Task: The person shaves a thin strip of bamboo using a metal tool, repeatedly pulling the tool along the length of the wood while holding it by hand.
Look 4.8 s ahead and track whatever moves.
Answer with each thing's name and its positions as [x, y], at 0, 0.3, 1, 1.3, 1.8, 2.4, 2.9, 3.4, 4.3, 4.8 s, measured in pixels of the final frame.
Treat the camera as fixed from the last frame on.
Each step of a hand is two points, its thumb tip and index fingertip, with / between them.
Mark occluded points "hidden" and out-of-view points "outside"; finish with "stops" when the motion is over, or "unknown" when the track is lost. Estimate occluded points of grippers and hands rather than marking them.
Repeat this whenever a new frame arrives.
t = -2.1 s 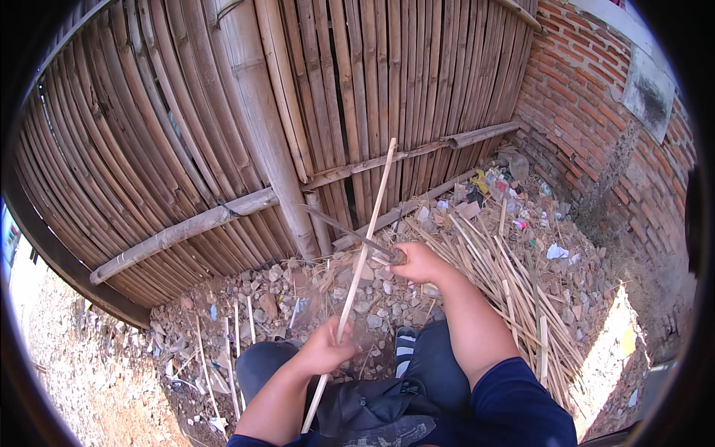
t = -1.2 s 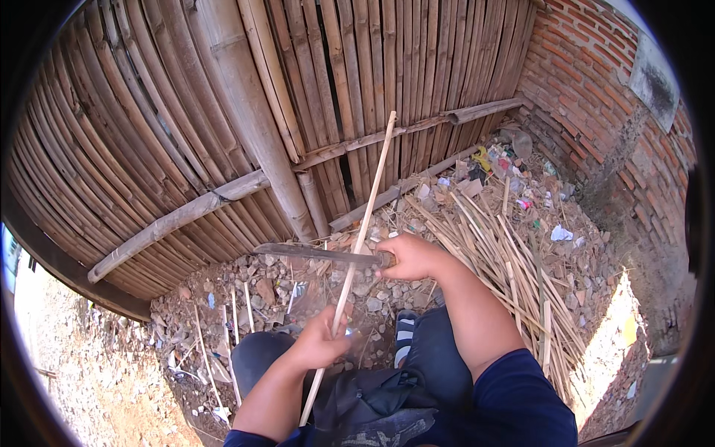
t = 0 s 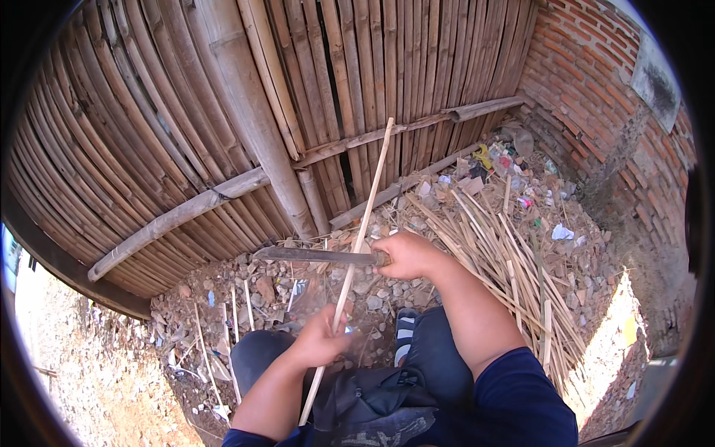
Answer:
metal machete: [324, 256] [358, 201] [354, 209] [339, 224] [337, 229] stops
right hand: [380, 272]/[380, 254] [392, 246]/[396, 225] [391, 250]/[395, 230] [385, 256]/[385, 236] [385, 261]/[383, 242] stops

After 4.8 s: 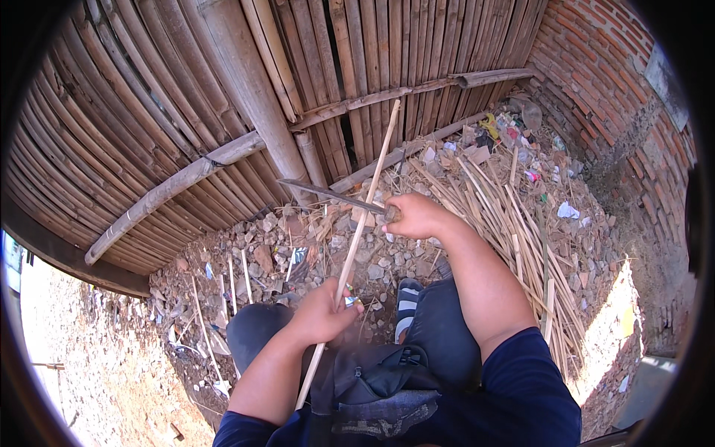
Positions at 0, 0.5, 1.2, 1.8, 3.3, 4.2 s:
metal machete: [340, 197] [346, 182] [343, 187] [327, 211] [353, 176] [335, 196]

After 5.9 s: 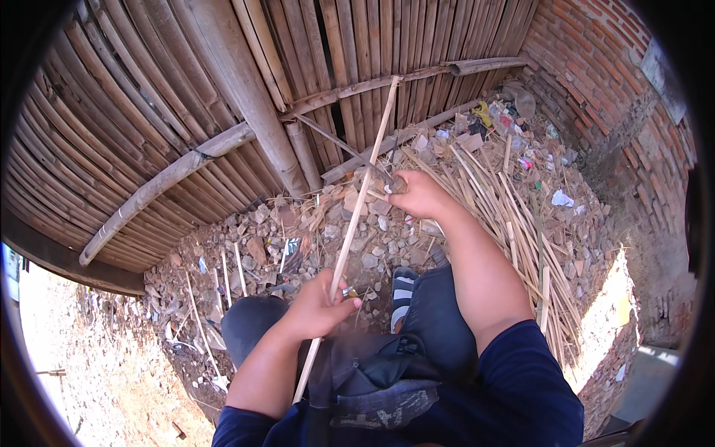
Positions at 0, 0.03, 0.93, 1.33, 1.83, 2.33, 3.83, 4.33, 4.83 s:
metal machete: [351, 151] [344, 157] [347, 156] [355, 149] [347, 152] [328, 181] [323, 191] stops
right hand: [389, 200]/[393, 184] [385, 205]/[388, 187] [386, 202]/[391, 182] [389, 199]/[392, 178] [388, 202]/[391, 181] [381, 217]/[381, 196] [380, 224]/[376, 205] stops

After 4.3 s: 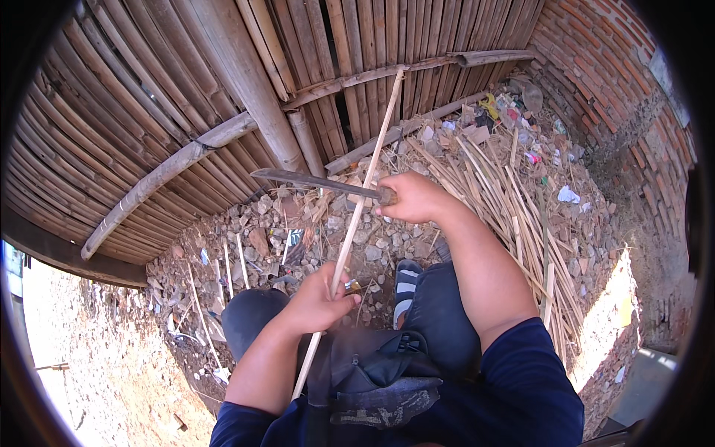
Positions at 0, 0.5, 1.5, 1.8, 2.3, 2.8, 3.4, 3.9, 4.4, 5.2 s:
thin bamboo strip: [351, 232] [350, 232] [354, 231] [352, 230] [353, 230] [354, 233] [353, 233] [354, 231] [355, 225] [312, 193]
metal machete: [325, 183] [324, 185] [337, 166] [322, 188] [338, 160] [339, 165] [329, 178] [329, 175] [344, 153] [457, 85]
left hand: [357, 298]/[345, 283] [357, 299]/[345, 283] [359, 301]/[347, 285] [358, 300]/[344, 285] [360, 299]/[347, 285] [360, 299]/[347, 285] [360, 297]/[346, 286] [356, 292]/[346, 284] [358, 303]/[347, 286] [305, 272]/[309, 274]
right hand: [382, 214]/[379, 194] [383, 215]/[380, 194] [389, 207]/[386, 185] [384, 213]/[379, 191] [389, 200]/[392, 179] [389, 203]/[391, 186] [386, 211]/[383, 188] [386, 208]/[383, 182] [393, 198]/[396, 178] [438, 140]/[445, 139]

